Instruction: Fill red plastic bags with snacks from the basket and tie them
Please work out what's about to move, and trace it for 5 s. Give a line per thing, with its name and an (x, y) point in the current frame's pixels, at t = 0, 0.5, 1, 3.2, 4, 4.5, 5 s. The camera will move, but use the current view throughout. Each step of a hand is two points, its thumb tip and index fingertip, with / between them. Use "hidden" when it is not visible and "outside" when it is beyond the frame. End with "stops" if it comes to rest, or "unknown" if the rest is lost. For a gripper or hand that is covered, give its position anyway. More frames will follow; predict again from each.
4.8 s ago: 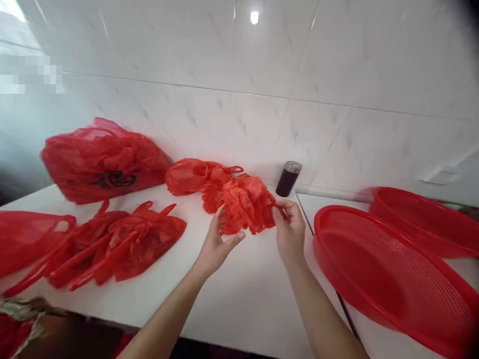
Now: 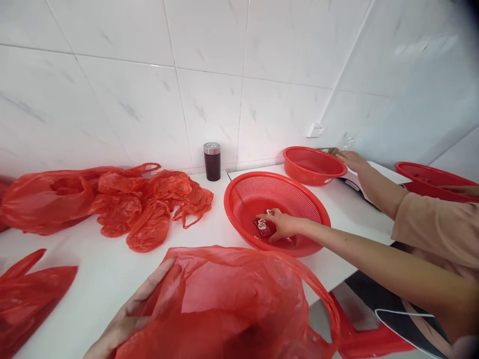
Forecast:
red plastic bag: hidden (234, 302) (233, 304) (207, 324) outside outside hidden
handful of red snack packets: (266, 224) (263, 220) (264, 189) (201, 328) (166, 332) (158, 348) hidden
right hand: (269, 243)/(258, 217) (260, 230)/(258, 214) (260, 202)/(259, 192) (253, 238)/(243, 229) (252, 330)/(229, 272) outside/(226, 296) (151, 222)/(158, 200)

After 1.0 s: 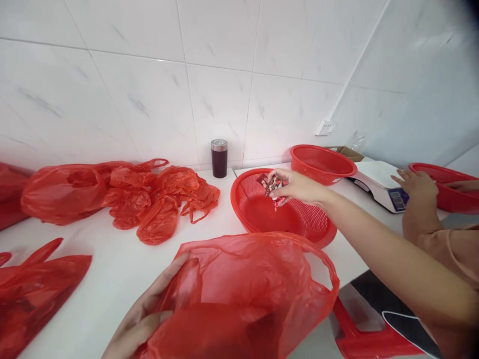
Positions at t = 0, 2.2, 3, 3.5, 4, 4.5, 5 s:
red plastic bag: (243, 297) (219, 317) (158, 356) outside hidden hidden outside
handful of red snack packets: (274, 186) (212, 318) (179, 320) (172, 335) hidden hidden hidden
left hand: (178, 296)/(186, 255) (154, 306)/(151, 257) unknown
right hand: (269, 199)/(268, 189) (260, 235)/(250, 225) (263, 323)/(238, 267) (254, 351)/(236, 290) (179, 212)/(185, 191) (134, 268)/(135, 273) (148, 270)/(138, 253)

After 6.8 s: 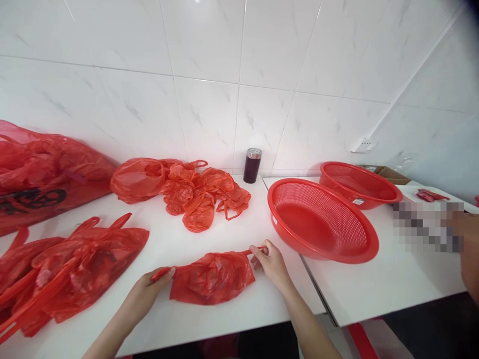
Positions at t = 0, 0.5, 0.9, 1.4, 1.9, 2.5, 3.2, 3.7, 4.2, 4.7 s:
red plastic bag: (213, 278) (208, 287) (128, 253) stops
red plastic bag: (236, 200) (236, 200) (233, 210) (232, 253) (271, 262) (240, 247) (243, 240) (261, 269) (264, 277) (250, 265)
red plastic colander basket: (359, 185) (359, 185) (359, 185) (359, 185) (359, 185) (359, 185) (359, 185) (359, 185) (359, 185) (394, 260)
red plastic colander basket: (322, 219) (322, 219) (322, 219) (323, 216) (338, 192) stops
handful of red snack packets: hidden hidden hidden hidden hidden hidden hidden hidden (395, 245) (374, 252)
left hand: (171, 269)/(177, 269) (199, 270)/(206, 265) (154, 255)/(149, 240) (218, 259)/(219, 256) (242, 263)/(248, 271) (192, 241)/(199, 240) (181, 240)/(199, 244) (223, 250)/(231, 240) (210, 245)/(212, 241) (210, 238)/(214, 236)
right hand: (254, 246)/(264, 254) (234, 217)/(234, 204) (236, 218)/(233, 219) (316, 259)/(312, 256) (259, 273)/(255, 256) (317, 236)/(321, 241) (262, 254)/(263, 259) (251, 286)/(248, 249) (287, 283)/(276, 263) (331, 247)/(328, 229)

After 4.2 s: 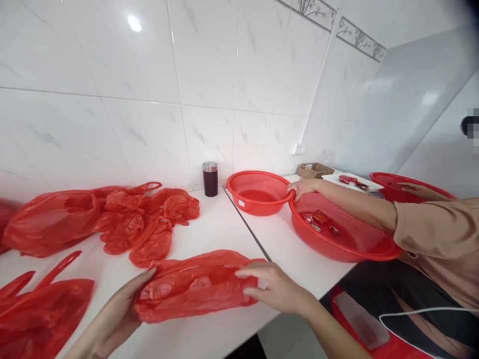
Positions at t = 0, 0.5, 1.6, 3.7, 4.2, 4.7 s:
red plastic bag: (198, 285) (205, 280) (213, 305) (170, 258) (171, 277) (173, 283)
red plastic colander basket: (341, 224) (327, 235) (301, 238) (271, 208) stops
handful of red snack packets: (320, 221) (311, 232) (285, 253) (199, 234) (159, 270) hidden
left hand: (163, 275)/(167, 269) (164, 266)/(170, 262) (169, 282)/(175, 280) unknown
right hand: (249, 286)/(237, 270) (285, 239)/(281, 223) (293, 273)/(278, 239) (234, 196)/(227, 197) (183, 245)/(183, 235) (191, 245)/(179, 237)

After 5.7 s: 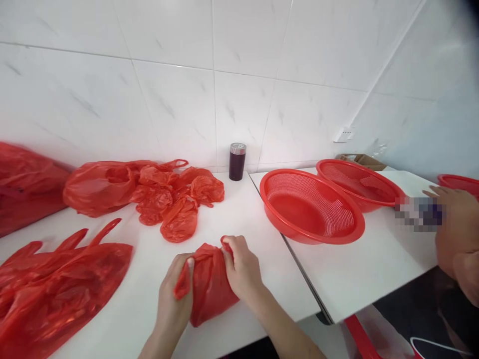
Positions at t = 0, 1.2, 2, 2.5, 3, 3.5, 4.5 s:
red plastic bag: (207, 284) (207, 287) (207, 268) (207, 267) (190, 281) (179, 301) (76, 330)
red plastic bag: (207, 187) (207, 187) (207, 187) (207, 187) (207, 187) (207, 187) (214, 200)
left hand: (189, 260)/(197, 262) (196, 259)/(204, 253) (174, 263)/(193, 240) (180, 252)/(195, 236) (150, 248)/(159, 246) (181, 256)/(183, 259) (185, 253)/(187, 240)
right hand: (228, 248)/(223, 245) (231, 266)/(221, 259) (234, 250)/(242, 247) (231, 246)/(244, 247) (238, 232)/(251, 241) (253, 226)/(252, 224) (219, 216)/(214, 216)

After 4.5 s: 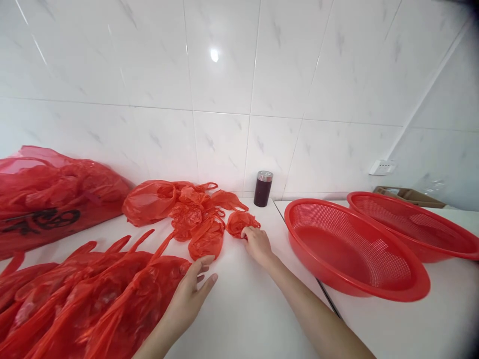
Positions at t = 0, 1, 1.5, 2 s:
red plastic bag: (242, 223) (274, 295) (265, 311) (262, 246)
left hand: (213, 274)/(214, 261) (235, 292)/(224, 258) (227, 281)/(228, 298) (182, 263)/(178, 239)
right hand: (245, 241)/(241, 240) (299, 251)/(298, 251) (266, 325)/(256, 316) (309, 271)/(304, 263)

